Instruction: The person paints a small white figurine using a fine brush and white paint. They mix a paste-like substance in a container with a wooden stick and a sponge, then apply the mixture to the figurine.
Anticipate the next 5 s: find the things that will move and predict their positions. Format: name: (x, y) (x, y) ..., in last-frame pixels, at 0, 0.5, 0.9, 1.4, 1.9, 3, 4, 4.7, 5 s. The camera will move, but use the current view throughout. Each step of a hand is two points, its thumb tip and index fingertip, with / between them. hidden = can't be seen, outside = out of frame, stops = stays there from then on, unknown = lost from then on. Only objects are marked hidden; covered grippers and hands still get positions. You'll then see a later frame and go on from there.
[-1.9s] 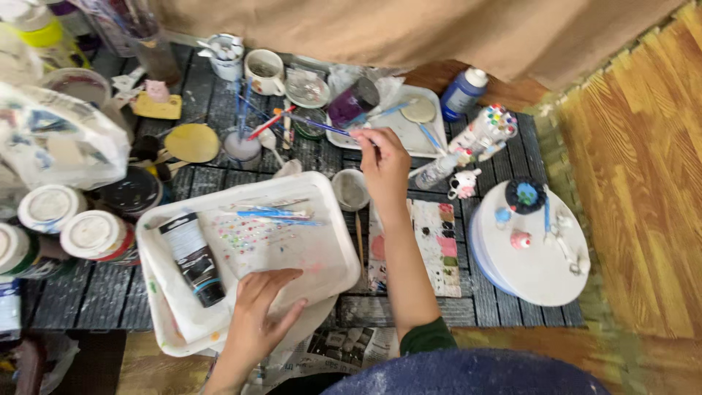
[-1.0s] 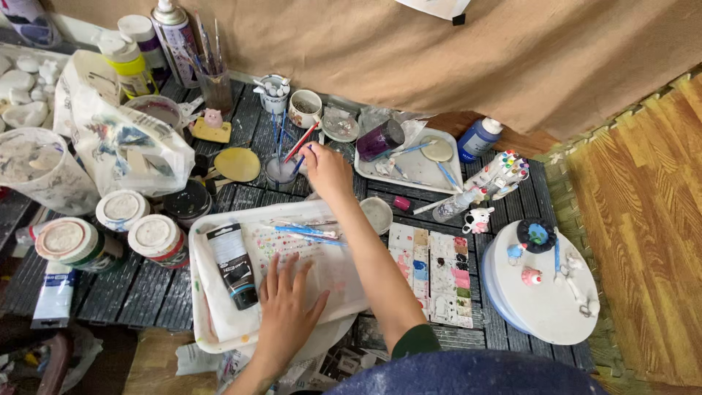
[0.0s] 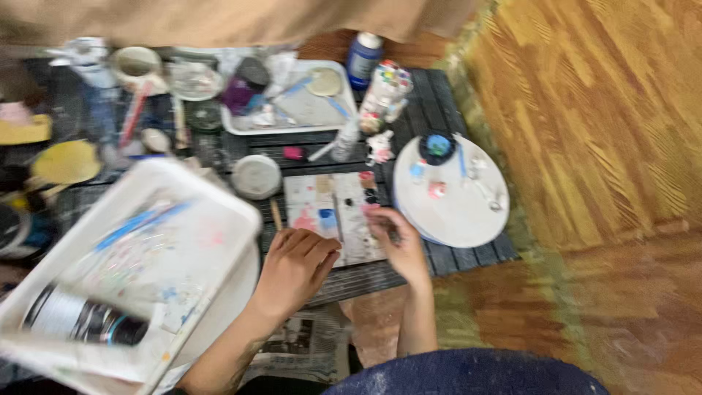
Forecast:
dark blue fine paintbrush: (166, 148) (183, 147) stops
white figurine with key ring: (477, 167) (477, 167) (496, 175) (493, 192) (399, 191) (207, 283) (190, 277) (189, 278) (200, 271)
left hand: (334, 256)/(333, 247) (365, 220)/(363, 205) (473, 230)/(482, 221) (477, 209)/(482, 178) (366, 192)/(370, 180) (209, 301)/(189, 274) (195, 285)/(197, 252) (204, 288)/(194, 253) (216, 281)/(205, 247)
right hand: (372, 228)/(371, 215) (486, 244)/(486, 239) (472, 187)/(493, 170) (475, 206)/(483, 193) (393, 199)/(405, 186) (210, 294)/(213, 268) (315, 257)/(312, 248) (254, 246)/(253, 241) (254, 251)/(245, 242)

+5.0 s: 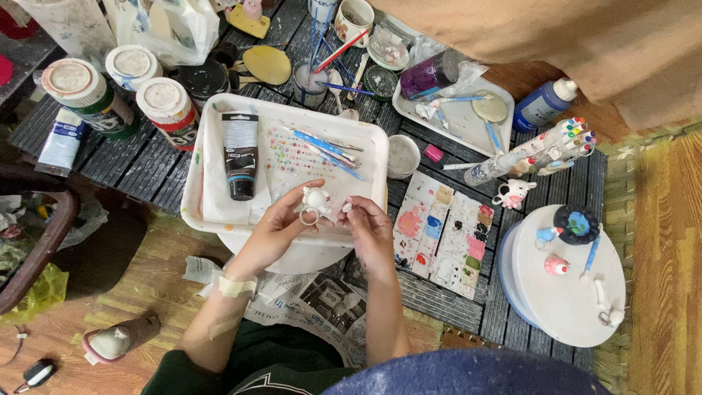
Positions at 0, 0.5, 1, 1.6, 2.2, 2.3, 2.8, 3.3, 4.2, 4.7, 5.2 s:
large paint-stained white tray: (285, 170) (285, 170) (285, 170) (285, 170) (285, 170) (285, 170) (285, 170) (285, 170) (285, 170) (302, 174) (293, 170)
white figurine with key ring: (316, 201) (320, 203) (321, 204) (320, 206) (317, 201) (313, 199) (327, 199) (319, 191) (321, 175) stops
tiny white figurine piece: (347, 207) (335, 208) (333, 209) (333, 210) (344, 205) (356, 205) (359, 199) (361, 192) stops
left hand: (316, 217)/(322, 183) (319, 220)/(324, 182) (320, 220)/(324, 184) (321, 221)/(323, 184) (318, 219)/(322, 186) (315, 216)/(320, 188) (324, 218)/(331, 188) (315, 207)/(321, 179) (385, 232)/(383, 228) (259, 198)/(271, 183) (163, 140)/(141, 110)
right hand: (351, 211)/(348, 199) (341, 216)/(343, 206) (341, 216)/(342, 208) (338, 218)/(342, 214) (344, 214)/(346, 203) (352, 214)/(356, 204) (344, 228)/(348, 222) (361, 225)/(363, 216) (488, 253)/(490, 247) (396, 208)/(415, 185) (270, 146)/(265, 111)

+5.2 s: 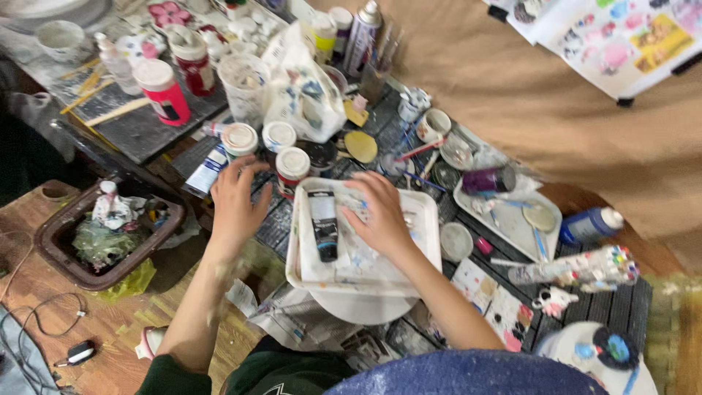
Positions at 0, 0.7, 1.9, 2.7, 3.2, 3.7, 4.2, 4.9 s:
plastic container of grey paste: (246, 86) (265, 84) (428, 211) (426, 366) (416, 351) (416, 347) (416, 336) (424, 337)
wooden stirring stick: hidden hidden (424, 218) (424, 218) (444, 353) (446, 341) (448, 344) (439, 342)
left hand: (268, 188)/(263, 165) (262, 105)/(253, 93) (400, 229)/(399, 221) (420, 372)/(432, 326) (412, 360)/(420, 323) (403, 359)/(413, 311) (396, 361)/(402, 308) (406, 362)/(415, 309)
right hand: (344, 211)/(350, 186) (302, 119)/(302, 92) (442, 233)/(448, 242) (417, 393)/(430, 369) (432, 360)/(437, 355) (445, 365)/(448, 364) (449, 350)/(464, 352) (446, 335)/(449, 340)

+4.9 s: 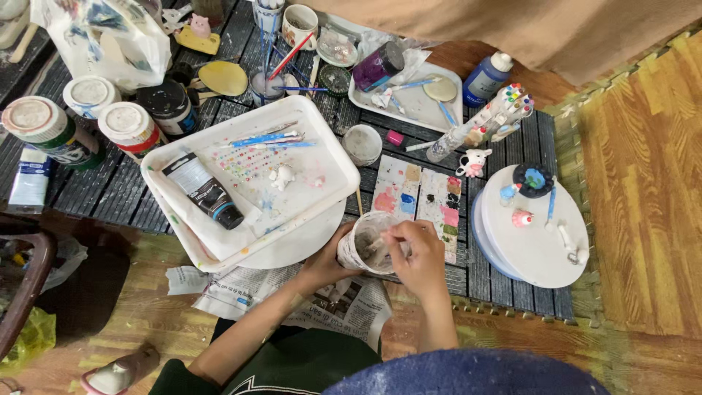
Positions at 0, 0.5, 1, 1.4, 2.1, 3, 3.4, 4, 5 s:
plastic container of grey paste: (373, 242) (374, 240) (380, 234) (384, 239) (392, 245) (392, 245) (392, 245) (389, 242) (384, 229)
wooden stirring stick: (380, 244) (376, 252) (390, 241) (390, 241) hidden hidden (413, 234) hidden (396, 214)
clear purple-rimmed water cup: outside outside outside outside hidden outside (369, 12) (362, 85) (354, 87)
left hand: (367, 271)/(357, 222) (365, 266)/(355, 220) (373, 269)/(351, 218) (324, 303)/(329, 249) (177, 24)/outside (228, 12)/outside (354, 58)/outside (358, 108)/(364, 60) (265, 66)/(252, 50)
right hand: (386, 233)/(390, 236) (373, 251)/(379, 252) (406, 226)/(408, 225) (401, 233)/(411, 227) (409, 241)/(417, 220) (427, 210)/(422, 207) (425, 254)/(422, 238) (389, 249)/(395, 227) (367, 251)/(391, 201)

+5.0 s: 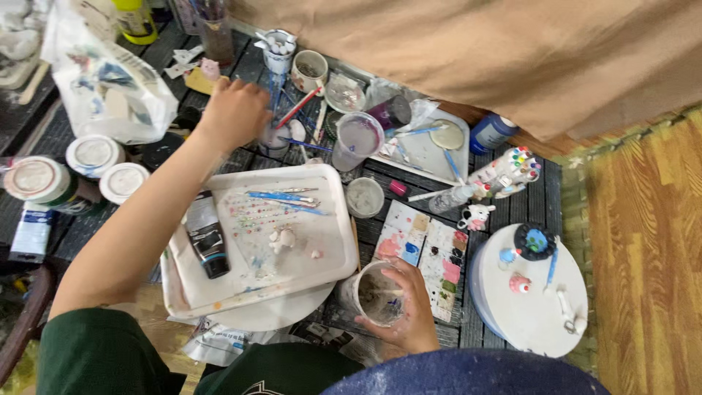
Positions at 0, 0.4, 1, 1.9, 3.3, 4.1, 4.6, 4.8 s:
round yellow sponge: (233, 118) (234, 115) (380, 117) (368, 132) (347, 110) (388, 176) (405, 282) (401, 281)
left hand: (269, 120)/(258, 104) (233, 127)/(233, 128) (365, 119)/(367, 110) (353, 131)/(351, 124) (336, 103)/(332, 90) (371, 176)/(378, 156) (356, 312)/(362, 288) (338, 315)/(342, 280)
right hand: (357, 318)/(384, 270) (358, 331)/(388, 272) (356, 315)/(391, 273) (349, 313)/(401, 270) (358, 323)/(410, 270) (373, 290)/(436, 239) (381, 282)/(403, 253) (389, 267)/(391, 257)

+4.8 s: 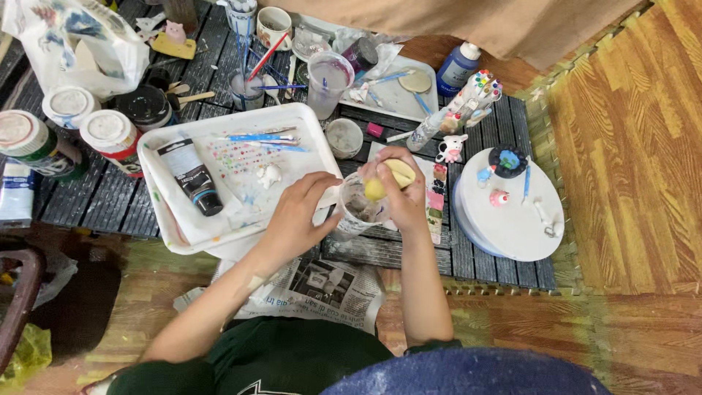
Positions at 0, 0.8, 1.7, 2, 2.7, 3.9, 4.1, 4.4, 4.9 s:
round yellow sponge: (392, 178) (397, 177) (383, 83) (341, 65) (356, 58) (364, 61) (379, 66) (382, 133) (378, 175)
left hand: (339, 216)/(339, 180) (377, 225)/(355, 161) (371, 234)/(352, 198) (364, 236)/(343, 201) (363, 237)/(342, 202) (356, 243)/(342, 199) (356, 241)/(341, 194) (358, 236)/(341, 186) (360, 237)/(342, 189)
right hand: (379, 166)/(380, 157) (418, 147)/(401, 180) (389, 82)/(393, 69) (338, 66)/(348, 49) (356, 48)/(367, 33) (367, 48)/(375, 30) (392, 47)/(392, 42) (402, 120)/(395, 105) (395, 164)/(391, 157)

